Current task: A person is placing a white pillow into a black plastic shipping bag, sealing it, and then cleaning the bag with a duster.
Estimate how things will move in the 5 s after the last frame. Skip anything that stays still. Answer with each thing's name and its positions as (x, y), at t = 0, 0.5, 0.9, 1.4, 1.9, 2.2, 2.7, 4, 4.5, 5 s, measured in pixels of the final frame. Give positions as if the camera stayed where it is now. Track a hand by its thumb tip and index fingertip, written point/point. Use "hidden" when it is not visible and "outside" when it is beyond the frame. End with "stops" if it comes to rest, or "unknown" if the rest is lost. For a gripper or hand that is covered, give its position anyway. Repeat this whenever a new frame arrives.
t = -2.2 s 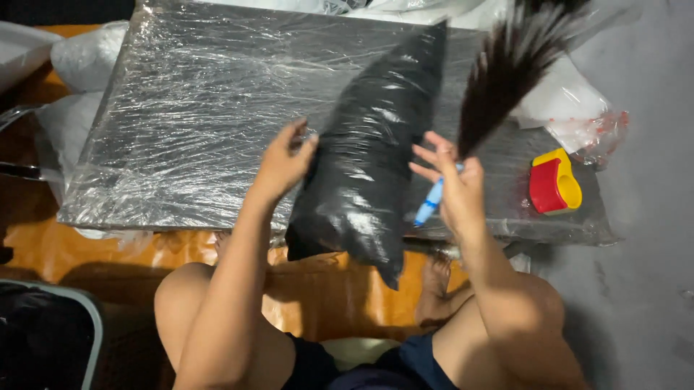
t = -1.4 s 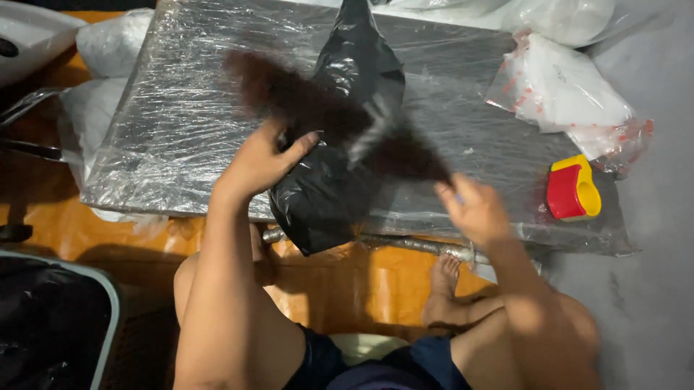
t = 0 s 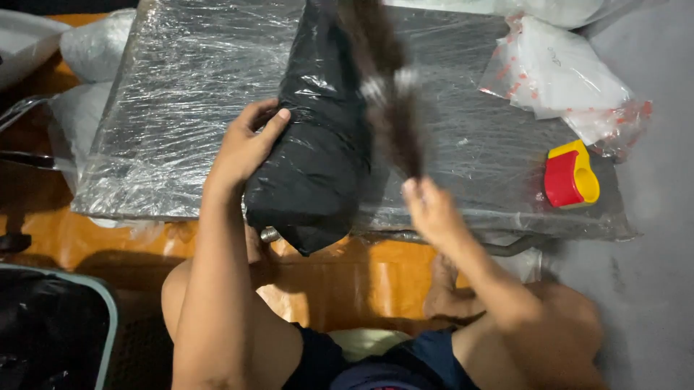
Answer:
stuffed black plastic shipping bag: (312, 135) (320, 130) (315, 137) (338, 135) (340, 133) (343, 133) (346, 133) (342, 129) (353, 131) (364, 131)
brown feather duster with blue handle: (395, 114) (304, 176) (475, 119) (476, 129) stops
left hand: (289, 115)/(278, 105) (275, 115)/(273, 110) (291, 117)/(274, 112) (322, 124)/(298, 106) (328, 137)/(321, 118) (333, 139)/(328, 121) (338, 133)/(332, 120) (353, 191)/(342, 156) (384, 197)/(374, 161) (396, 216)/(375, 158)
right hand: (410, 190)/(412, 203) (380, 224)/(390, 223) (469, 168)/(491, 159) (377, 164)/(380, 159) (381, 175)/(383, 173) (373, 173)/(372, 158) (380, 154)/(385, 149) (380, 159)/(381, 150) (402, 157)/(400, 153) (406, 165)/(403, 151)

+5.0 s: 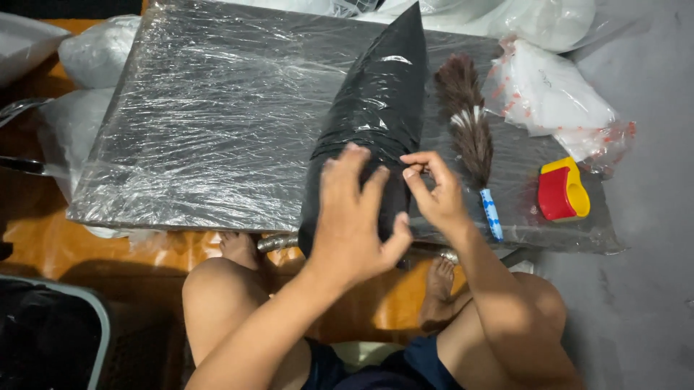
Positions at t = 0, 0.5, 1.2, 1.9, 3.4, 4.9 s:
stuffed black plastic shipping bag: (369, 139) (382, 144) (398, 153) (414, 155) (428, 162) (316, 144)
brown feather duster with blue handle: (473, 142) (473, 142) (473, 142) (473, 142) (481, 149) (407, 156)
left hand: (401, 221)/(382, 165) (425, 219)/(405, 173) (438, 232)/(412, 183) (422, 220)/(389, 162) (414, 202)/(388, 154) (289, 132)/(264, 141)
right hand: (407, 173)/(404, 159) (425, 171)/(425, 166) (431, 171)/(430, 164) (453, 181)/(441, 167) (480, 199)/(491, 193) (396, 225)/(398, 224)

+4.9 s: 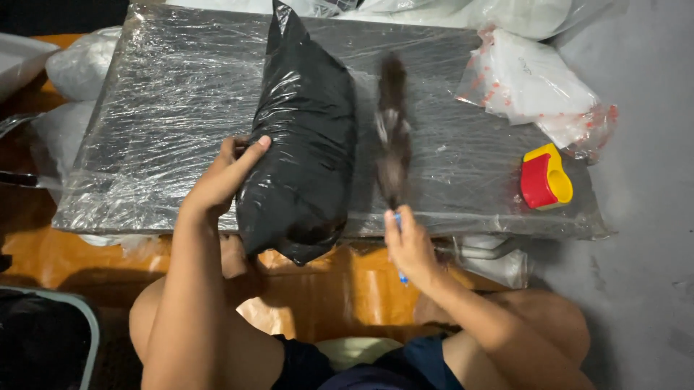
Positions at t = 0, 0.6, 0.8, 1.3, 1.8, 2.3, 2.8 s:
stuffed black plastic shipping bag: (299, 143) (296, 143) (304, 142) (331, 151) (310, 148) (312, 140) (330, 140)
brown feather duster with blue handle: (394, 152) (359, 144) (395, 125) (406, 115) (380, 141) (377, 140) (419, 93)
left hand: (269, 133)/(251, 143) (246, 147)/(250, 157) (257, 150)/(262, 157) (289, 151)/(278, 139) (283, 158)/(261, 149) (278, 154)/(257, 149) (281, 154)/(285, 151)
right hand: (386, 221)/(389, 220) (384, 213)/(386, 219) (393, 185)/(393, 192) (405, 193)/(409, 192) (397, 205)/(392, 215) (385, 203)/(379, 217) (405, 178)/(401, 176)

